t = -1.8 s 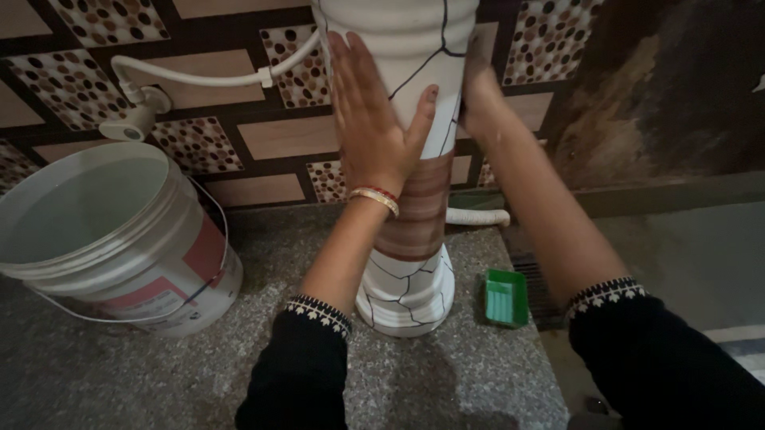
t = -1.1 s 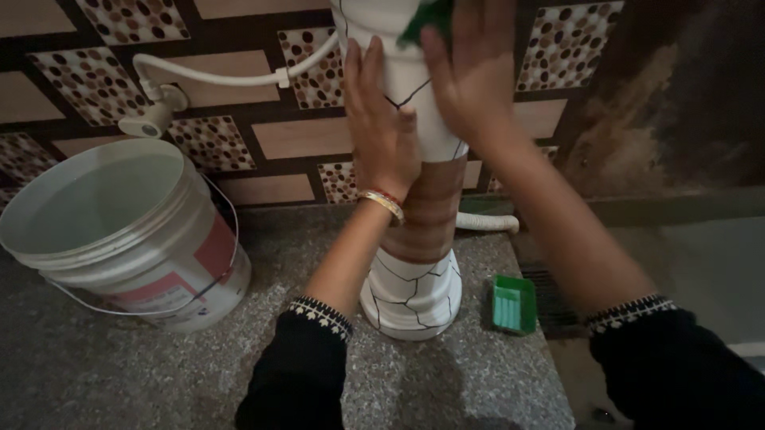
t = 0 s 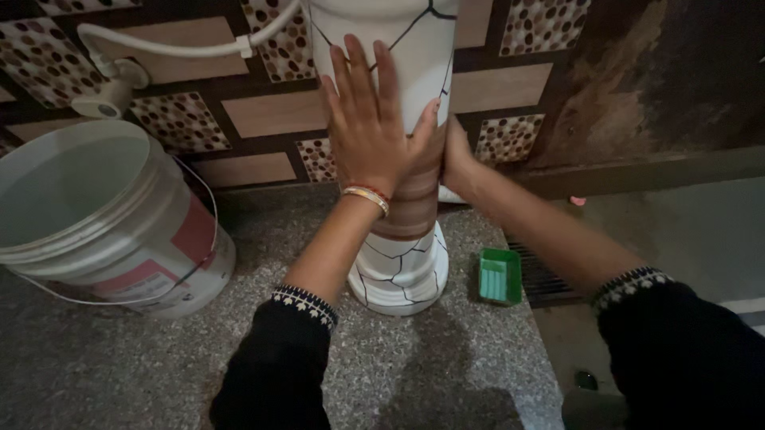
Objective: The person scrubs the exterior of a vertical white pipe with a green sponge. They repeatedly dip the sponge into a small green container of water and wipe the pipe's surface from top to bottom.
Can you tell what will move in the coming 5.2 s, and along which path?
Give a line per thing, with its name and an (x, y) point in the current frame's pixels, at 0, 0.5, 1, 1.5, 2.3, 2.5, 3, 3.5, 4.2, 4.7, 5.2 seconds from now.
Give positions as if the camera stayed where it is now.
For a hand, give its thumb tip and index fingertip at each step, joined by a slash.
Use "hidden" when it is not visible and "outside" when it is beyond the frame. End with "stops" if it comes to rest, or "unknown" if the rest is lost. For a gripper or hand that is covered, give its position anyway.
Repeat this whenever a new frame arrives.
green scrub sponge: (441, 24) (422, 38) (379, 193) (372, 55) (301, 44) (326, 90) outside (307, 67) (416, 66) (399, 100) (442, 64)
left hand: (433, 103)/(374, 52) (396, 107)/(333, 61) (350, 161)/(325, 96) (465, 176)/(410, 77) (363, 72)/(304, 30) (415, 145)/(321, 82) (423, 63)/outside (371, 111)/(309, 61) (465, 203)/(443, 87) (428, 196)/(427, 122) (450, 148)/(421, 73)
right hand: (448, 109)/(417, 118) (421, 58)/(454, 6) (382, 207)/(352, 171) (374, 114)/(410, 1) (397, 65)/outside (400, 67)/outside (424, 70)/outside (417, 69)/outside (469, 64)/outside (384, 201)/(360, 162) (437, 99)/(461, 18)

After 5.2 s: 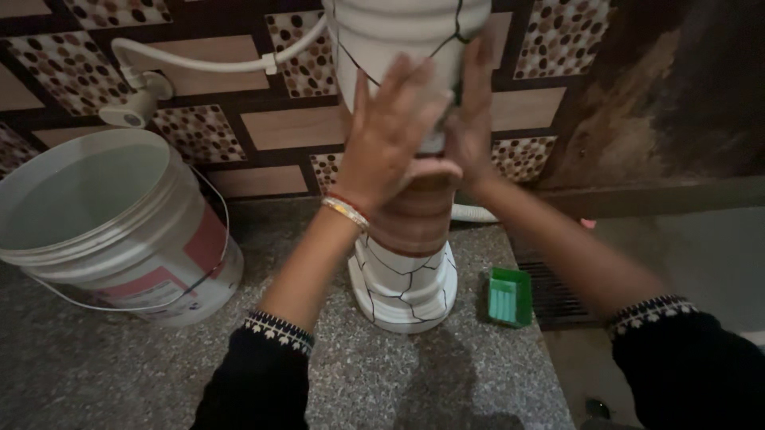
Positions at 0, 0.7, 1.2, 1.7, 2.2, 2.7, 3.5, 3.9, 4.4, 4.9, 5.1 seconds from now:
green scrub sponge: (455, 88) (469, 59) (484, 27) (466, 47) (445, 71) (424, 58) (344, 78) (380, 125) (416, 172) (436, 210) (453, 216)
left hand: (462, 168)/(435, 96) (448, 107)/(393, 59) (445, 100)/(394, 53) (444, 106)/(396, 56) (412, 136)/(358, 65) (311, 95)/(331, 72) (322, 89)/(316, 76) (359, 112)/(340, 91) (371, 131)/(335, 95) (412, 155)/(378, 114) (436, 169)/(448, 136)
right hand: (451, 121)/(475, 45) (492, 43)/outside outside (467, 147)/(441, 153) (409, 142)/(423, 85) (398, 117)/(376, 84) (342, 155)/(330, 110) (361, 197)/(333, 201) (409, 230)/(389, 195) (423, 215)/(455, 175) (441, 207)/(456, 179)

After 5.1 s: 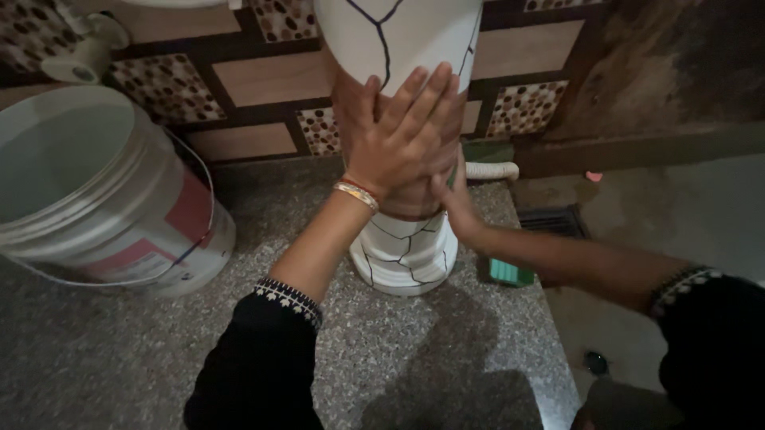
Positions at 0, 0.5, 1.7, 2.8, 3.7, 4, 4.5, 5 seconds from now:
green scrub sponge: (452, 177) (472, 42) (465, 118) (407, 208) hidden hidden hidden (424, 262)
left hand: (435, 122)/(451, 80) (436, 123)/(452, 86) (444, 133)/(457, 93) (464, 177)/(452, 99) (395, 101)/(350, 50) (402, 109)/(349, 53) (419, 153)/(359, 100) (427, 195)/(370, 165)
right hand: (439, 167)/(456, 135) (498, 34)/(471, 2) (483, 114)/(470, 87) (445, 233)/(410, 234) (402, 235)/(362, 212) (325, 176)/(325, 183) (392, 296)/(357, 250) (414, 298)/(412, 270)

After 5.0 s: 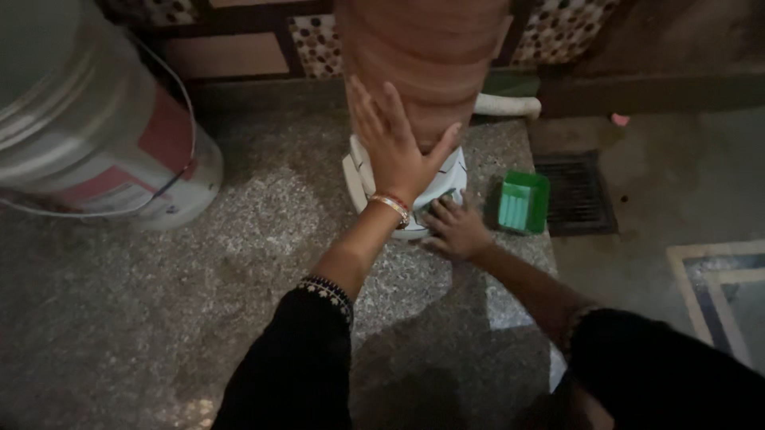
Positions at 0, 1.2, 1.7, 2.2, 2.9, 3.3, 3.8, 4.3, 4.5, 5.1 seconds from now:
green scrub sponge: (440, 204) hidden hidden hidden hidden hidden (361, 181) (367, 187) (369, 189) (457, 189)
left hand: (457, 127)/(389, 83) (457, 155)/(426, 124) (459, 173)/(436, 142) (452, 178)/(440, 146) (414, 193)/(431, 166) (336, 167)/(375, 148) (333, 165)/(359, 131) (332, 171)/(355, 135) (378, 194)/(359, 150) (437, 195)/(365, 160)
right hand: (427, 243)/(426, 213) (476, 149)/(460, 139) (470, 147)/(463, 134) (471, 157)/(465, 147) (385, 250)/(378, 229) (341, 204)/(341, 169) (368, 231)/(363, 180) (350, 212)/(350, 159) (382, 249)/(370, 203) (441, 197)/(464, 166)

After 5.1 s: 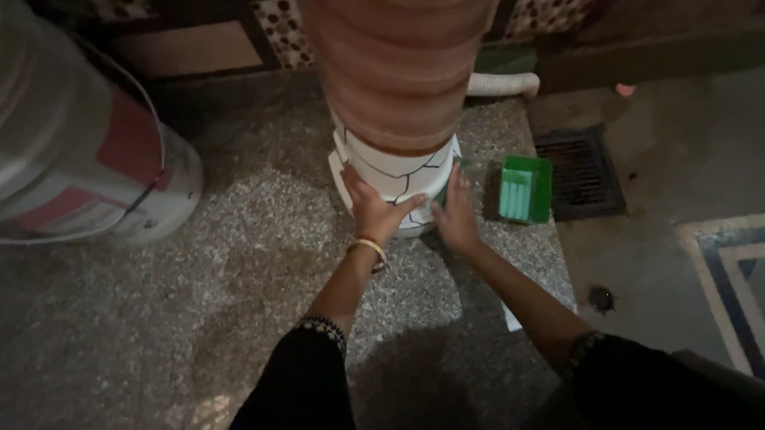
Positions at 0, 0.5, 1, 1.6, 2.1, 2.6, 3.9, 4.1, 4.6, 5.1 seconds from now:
green scrub sponge: (446, 189) (442, 186) (438, 184) (450, 175) (458, 169) hidden (348, 183) (347, 184) (346, 186) (337, 170)
left hand: (424, 198)/(344, 163) (430, 198)/(345, 162) (419, 196)/(344, 163) (426, 195)/(346, 164) (426, 199)/(344, 164) (424, 196)/(343, 164) (324, 162)/(331, 165) (316, 165)/(318, 172) (310, 163)/(310, 170) (316, 169)/(316, 174)
right hand: (428, 198)/(452, 163) (464, 141)/(453, 123) (437, 190)/(453, 161) (461, 152)/(459, 137) (470, 156)/(456, 144) (466, 162)/(458, 156) (349, 235)/(346, 196) (337, 200)/(325, 166) (341, 233)/(334, 199) (335, 207)/(324, 180)

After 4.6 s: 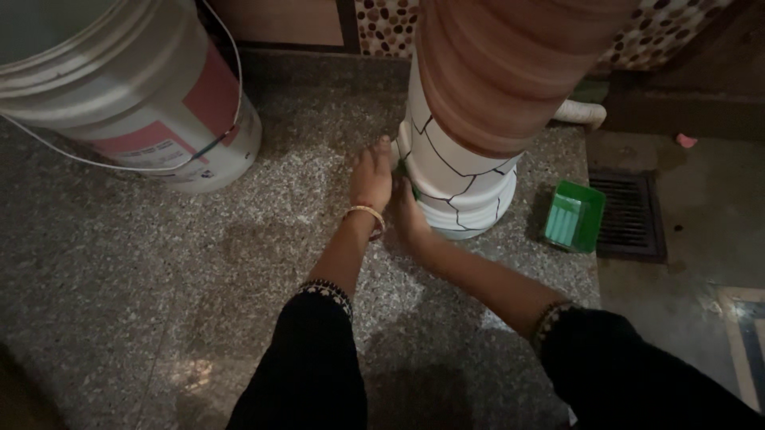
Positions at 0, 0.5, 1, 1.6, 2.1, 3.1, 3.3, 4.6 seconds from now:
green scrub sponge: (404, 173) (397, 156) (470, 179) (549, 204) (546, 198) (509, 198) (518, 169) (493, 154)
green plastic soap dish: (574, 216) (574, 216) (572, 209) (570, 200) (560, 205) (569, 211) stops
left hand: (383, 143)/(376, 150) (386, 149)/(379, 156) (460, 194)/(417, 185) (565, 226)/(542, 211) (558, 240)/(548, 208) (483, 215)/(448, 181) (490, 207)/(419, 159) (463, 125)/(431, 102)
right hand: (390, 217)/(390, 184) (387, 192)/(382, 164) (475, 236)/(461, 225) (555, 207)/(554, 197) (544, 204)/(549, 202) (498, 206)/(518, 190) (538, 154)/(522, 147) (461, 178)/(464, 149)

